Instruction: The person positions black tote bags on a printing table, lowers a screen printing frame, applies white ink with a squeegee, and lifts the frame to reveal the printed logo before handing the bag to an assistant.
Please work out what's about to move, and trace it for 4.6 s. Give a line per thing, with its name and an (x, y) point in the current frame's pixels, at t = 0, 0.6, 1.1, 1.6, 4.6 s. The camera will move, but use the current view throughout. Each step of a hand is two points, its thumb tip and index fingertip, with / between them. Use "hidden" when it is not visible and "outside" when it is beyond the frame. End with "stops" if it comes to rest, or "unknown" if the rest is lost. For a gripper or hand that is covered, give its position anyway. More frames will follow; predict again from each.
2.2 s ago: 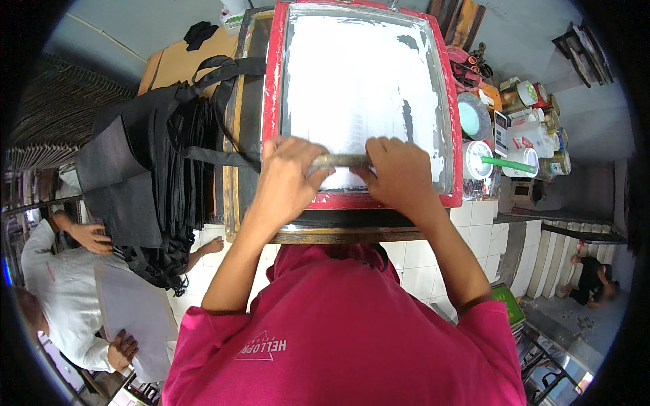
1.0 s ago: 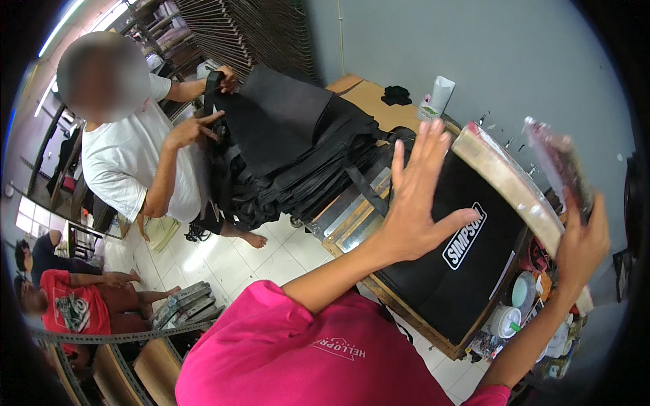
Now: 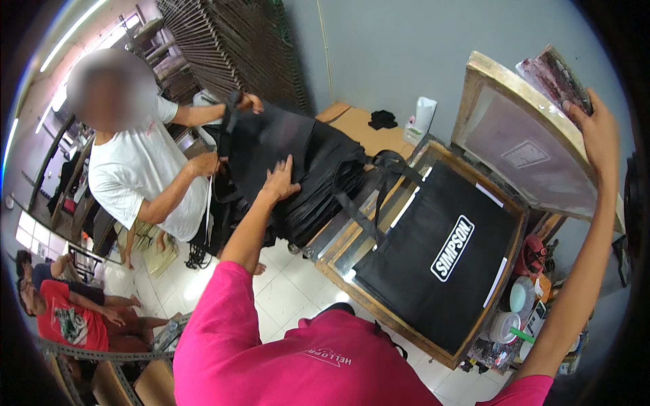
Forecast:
ink-stained squeegee: (556, 81) (558, 82) (565, 86) (558, 83) (549, 56)
red screen printing frame: (530, 144) (531, 142) (532, 147) (526, 143) (524, 127)
black tote bag: (269, 147) (270, 133) (232, 76) (267, 134) (278, 135)
left hand: (287, 190)/(279, 162) (242, 128)/(248, 115) (153, 55)/(152, 41) (203, 83)/(202, 84) (371, 228)/(344, 221)
right hand: (559, 101)/(575, 87) (573, 101)/(582, 88) (577, 103)/(590, 96) (572, 104)/(586, 92) (560, 71)/(561, 60)

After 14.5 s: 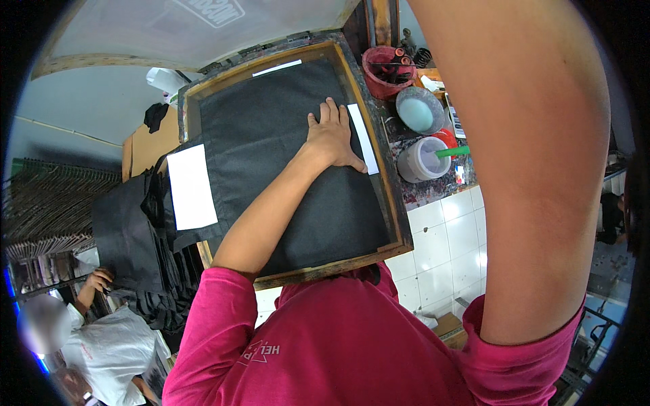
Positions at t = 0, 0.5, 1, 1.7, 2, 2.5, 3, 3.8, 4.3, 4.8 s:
ink-stained squeegee: hidden hidden (275, 214) (257, 141) (251, 76) (235, 78) (270, 107) (255, 99) (264, 144) (283, 217)
black tote bag: (289, 173) (290, 262) stops
left hand: (363, 173)/(338, 107) (330, 125)/(309, 76) (270, 257)/(284, 257) (269, 266)/(284, 260) (263, 265)/(284, 256) (249, 267)/(269, 263) (230, 168)/(222, 153) (240, 113)/(237, 101) (246, 159)/(242, 150) (262, 233)/(259, 218)

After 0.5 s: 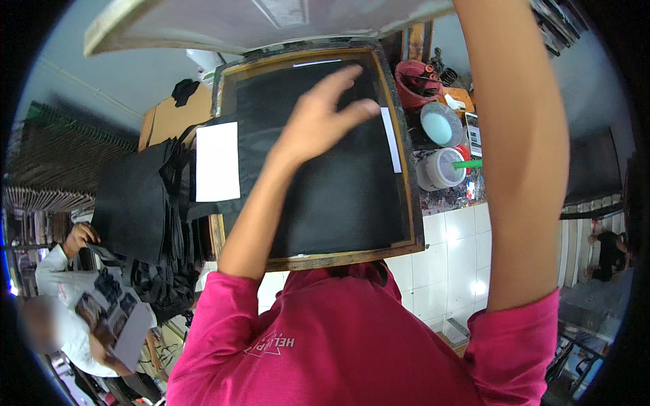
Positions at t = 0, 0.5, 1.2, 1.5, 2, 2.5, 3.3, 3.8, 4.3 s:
ink-stained squeegee: hidden (299, 195) (287, 127) (285, 68) (268, 68) (301, 99) (287, 89) (293, 131) (304, 202)
left hand: (364, 116)/(348, 72) (285, 240)/(299, 242) (283, 250)/(298, 246) (276, 248)/(299, 242) (263, 248)/(283, 247) (261, 145)/(254, 131) (271, 100)/(269, 89) (274, 142)/(270, 133) (281, 216)/(280, 200)

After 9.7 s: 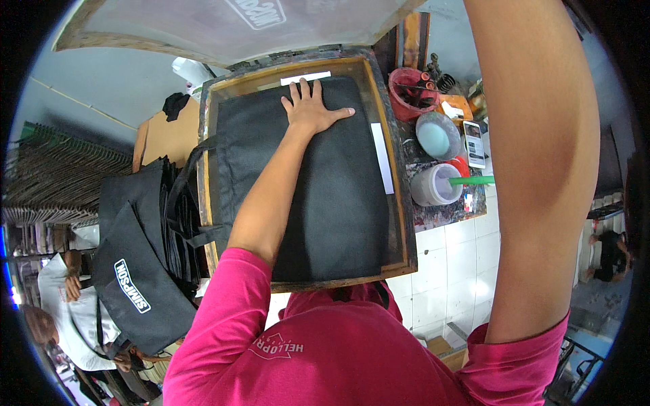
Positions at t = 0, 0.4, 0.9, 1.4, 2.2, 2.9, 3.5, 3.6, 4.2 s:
ink-stained squeegee: hidden hidden (276, 192) (290, 246) (277, 86) (271, 126) (283, 218) (284, 224) (289, 252)
red screen printing frame: hidden hidden (285, 158) (292, 157) (300, 148) (299, 154) stops
black tote bag: (303, 181) (301, 180) (295, 277) stops
left hand: (352, 114)/(315, 81) (350, 98)/(308, 69) (253, 269)/(272, 272) (274, 271)/(288, 263) (271, 242)/(283, 231) (255, 139)/(246, 126) (267, 234)/(256, 217) (268, 239)/(257, 222) (272, 268)/(206, 241)

